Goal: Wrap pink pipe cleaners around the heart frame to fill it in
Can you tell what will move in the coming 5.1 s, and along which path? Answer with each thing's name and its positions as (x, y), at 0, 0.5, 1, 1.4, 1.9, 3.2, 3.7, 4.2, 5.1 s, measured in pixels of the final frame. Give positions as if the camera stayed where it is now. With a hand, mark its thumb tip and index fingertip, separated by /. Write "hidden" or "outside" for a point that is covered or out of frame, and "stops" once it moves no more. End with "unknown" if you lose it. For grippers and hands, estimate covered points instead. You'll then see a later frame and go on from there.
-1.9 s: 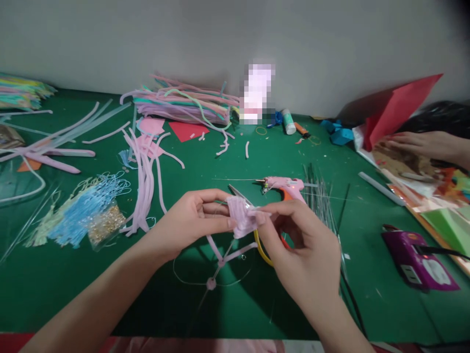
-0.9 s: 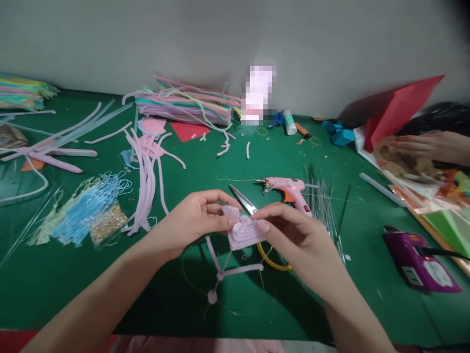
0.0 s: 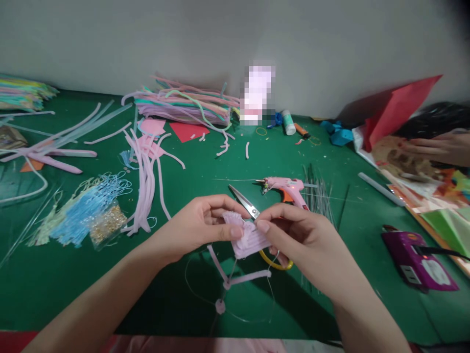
left hand: (250, 234)/(247, 218) (252, 239)/(247, 218) (251, 235)/(247, 219) (246, 239)/(245, 224) (248, 237)/(243, 218) (234, 224)/(231, 233) (235, 221)/(231, 227) (236, 222)/(232, 229) (238, 231)/(237, 237)
right hand: (256, 224)/(255, 230) (256, 230)/(255, 237) (253, 229)/(255, 239) (252, 230)/(250, 237) (250, 239)/(249, 234) (242, 235)/(256, 249) (241, 238)/(248, 236) (240, 232)/(246, 239) (235, 239)/(240, 235)

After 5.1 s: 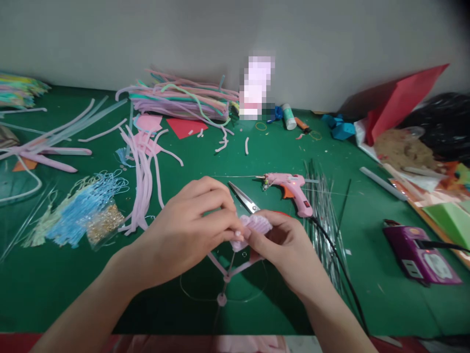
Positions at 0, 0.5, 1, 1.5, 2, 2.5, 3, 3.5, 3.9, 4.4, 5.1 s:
wire heart frame with pink pipe cleaners: (239, 242) (239, 248) (240, 246) (236, 246) (237, 251) (236, 247) (236, 247) (236, 247) (237, 251) stops
left hand: (238, 229)/(237, 235) (241, 251)/(235, 215) (251, 240)/(241, 236) (250, 240)/(240, 237) (250, 249)/(240, 242) (248, 244)/(236, 240) (247, 243)/(235, 239) (248, 244)/(234, 240) (250, 248)/(237, 243) (249, 249)/(236, 244) (248, 255)/(237, 247)
right hand: (234, 238)/(240, 233) (236, 240)/(248, 243) (249, 229)/(250, 226) (258, 231)/(255, 230) (257, 233)/(263, 235) (244, 228)/(258, 236) (258, 213)/(253, 229) (256, 221)/(257, 235) (255, 222)/(263, 241) (258, 237)/(260, 242) (260, 227)/(268, 240)

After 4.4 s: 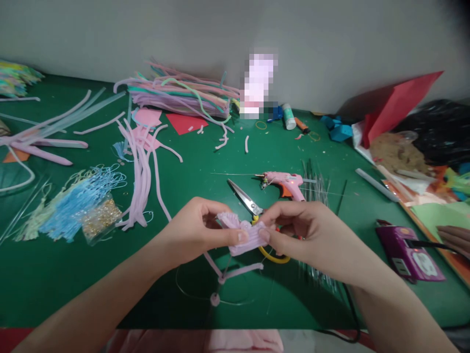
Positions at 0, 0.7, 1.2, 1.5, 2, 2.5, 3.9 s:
left hand: (249, 245)/(236, 240) (248, 251)/(237, 242) (247, 250)/(238, 239) (249, 252)/(239, 241) (248, 245)/(233, 239) (249, 241)/(235, 239) (244, 236)/(234, 233)
right hand: (257, 233)/(259, 238) (260, 223)/(267, 236) (260, 237)/(264, 239) (261, 237)/(265, 242) (261, 224)/(274, 246) (263, 235)/(267, 242) (247, 225)/(241, 231)

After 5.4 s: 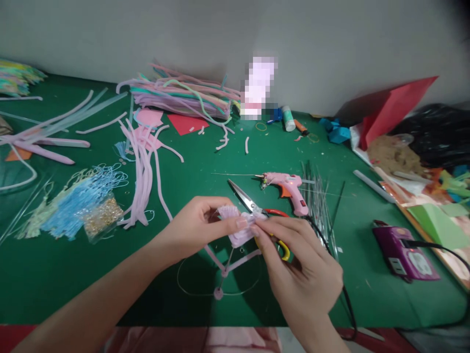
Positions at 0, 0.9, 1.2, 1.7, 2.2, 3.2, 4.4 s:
left hand: (250, 227)/(237, 231) (247, 225)/(243, 228) (246, 222)/(242, 223) (245, 223)/(245, 213) (246, 226)/(244, 215) stops
right hand: (260, 230)/(258, 228) (260, 226)/(250, 222) (267, 228)/(257, 221) (258, 236)/(256, 234) (264, 234)/(263, 233) (261, 229)/(269, 214) (260, 224)/(261, 218)

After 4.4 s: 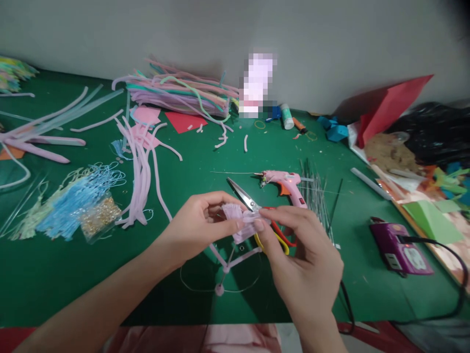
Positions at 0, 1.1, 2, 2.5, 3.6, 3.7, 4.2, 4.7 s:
left hand: (251, 223)/(246, 214) (251, 222)/(243, 213) (251, 221)/(244, 213) (248, 221)/(244, 213) (253, 227)/(246, 219) (252, 227)/(246, 219) (251, 221)/(253, 210) (239, 215)/(239, 218)
right hand: (260, 222)/(262, 216) (268, 223)/(271, 219) (252, 222)/(259, 213) (256, 219)/(257, 213) (254, 223)/(257, 225) (256, 221)/(255, 225) (257, 216)/(259, 227) (252, 212)/(246, 217)

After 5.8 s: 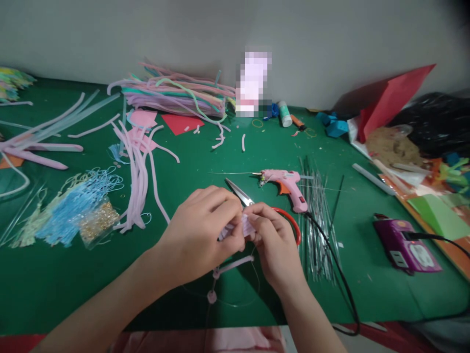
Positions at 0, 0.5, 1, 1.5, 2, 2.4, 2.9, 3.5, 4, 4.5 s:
left hand: (237, 220)/(235, 232) (229, 223)/(230, 230) (234, 219)/(222, 228) (238, 229)/(231, 225) (235, 232)/(225, 236) (241, 236)/(232, 237) (241, 230)/(235, 230) (242, 217)/(233, 221) (235, 219)/(234, 218) (233, 216)/(228, 216)
right hand: (246, 215)/(242, 220) (244, 215)/(241, 220) (242, 218)/(235, 222) (249, 213)/(242, 217) (241, 218)/(233, 223) (243, 217)/(235, 219) (240, 220)/(241, 218) (244, 218)/(241, 218) (245, 212)/(239, 222) (250, 211)/(249, 226)

